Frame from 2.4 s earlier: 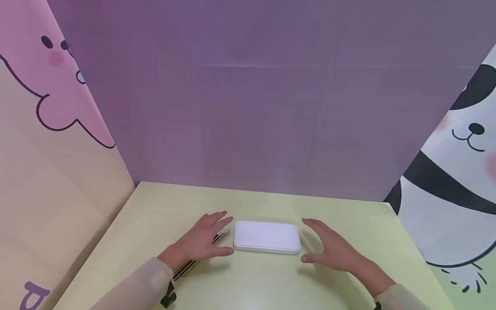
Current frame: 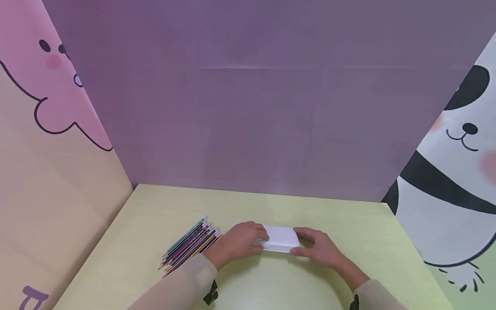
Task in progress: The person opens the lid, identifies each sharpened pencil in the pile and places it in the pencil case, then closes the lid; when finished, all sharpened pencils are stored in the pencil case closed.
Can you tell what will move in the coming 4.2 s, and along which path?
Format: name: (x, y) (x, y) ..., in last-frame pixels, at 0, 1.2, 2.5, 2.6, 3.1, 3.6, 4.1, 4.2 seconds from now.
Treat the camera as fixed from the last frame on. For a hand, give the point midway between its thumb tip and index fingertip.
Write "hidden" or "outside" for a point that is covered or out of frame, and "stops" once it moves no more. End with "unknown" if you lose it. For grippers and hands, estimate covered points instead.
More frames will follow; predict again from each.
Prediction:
left hand: (273, 240) (274, 238) (275, 240) (275, 240) (256, 230) (247, 216) (245, 204) (245, 202)

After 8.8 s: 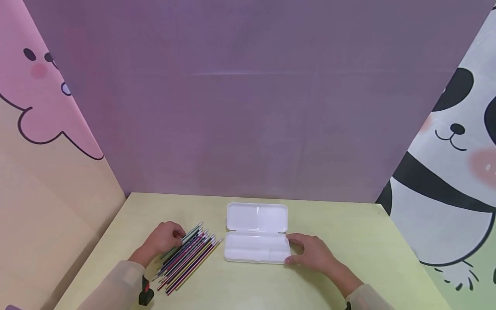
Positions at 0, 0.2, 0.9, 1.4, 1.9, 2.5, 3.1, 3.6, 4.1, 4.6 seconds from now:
light blue pencil: (181, 242) (180, 241) (215, 226) (253, 225) (258, 238) (258, 246) stops
left hand: (195, 236) (194, 236) (228, 223) (263, 223) (267, 236) (268, 243) (268, 241) (260, 239) (227, 230) (203, 232)

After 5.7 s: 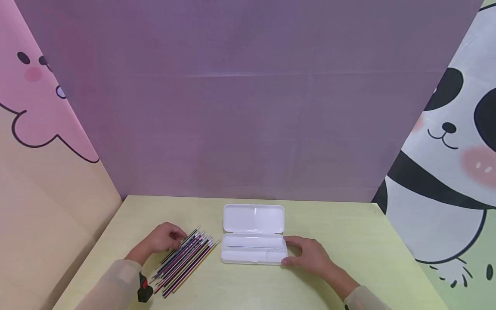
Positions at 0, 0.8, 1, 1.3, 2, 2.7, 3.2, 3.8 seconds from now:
black pencil: (178, 246) (177, 239) (185, 230) (206, 224) (254, 234) (254, 245) stops
left hand: (196, 239) (193, 234) (200, 226) (219, 220) (266, 232) (263, 242) (263, 243) (259, 236)

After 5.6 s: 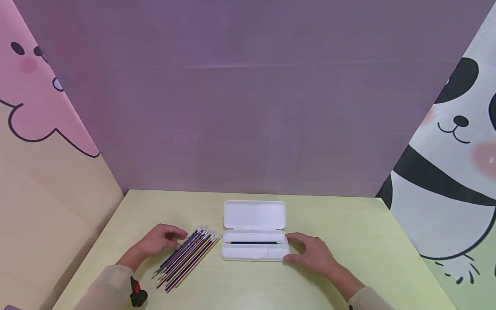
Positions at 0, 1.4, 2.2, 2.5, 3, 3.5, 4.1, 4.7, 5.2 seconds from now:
dark striped pencil: (178, 249) (182, 242) (183, 235) (194, 228) (232, 218) (258, 225) (258, 236) (256, 241) (255, 240)
left hand: (196, 238) (196, 237) (197, 231) (207, 225) (242, 217) (268, 223) (266, 234) stops

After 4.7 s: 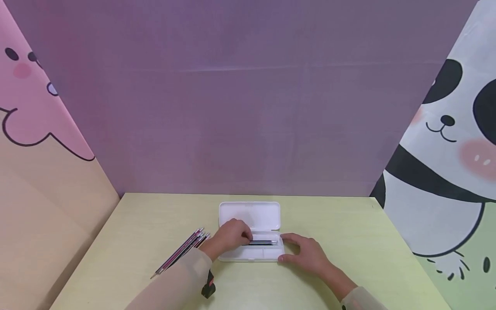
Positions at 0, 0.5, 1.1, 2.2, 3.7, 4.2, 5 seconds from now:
dark blue striped pencil: (177, 251) (177, 251) (177, 251) (177, 251) (179, 246) (178, 242) (222, 222)
left hand: (260, 238) (259, 237) (254, 236) (201, 232) (196, 238) (195, 234) (234, 218)

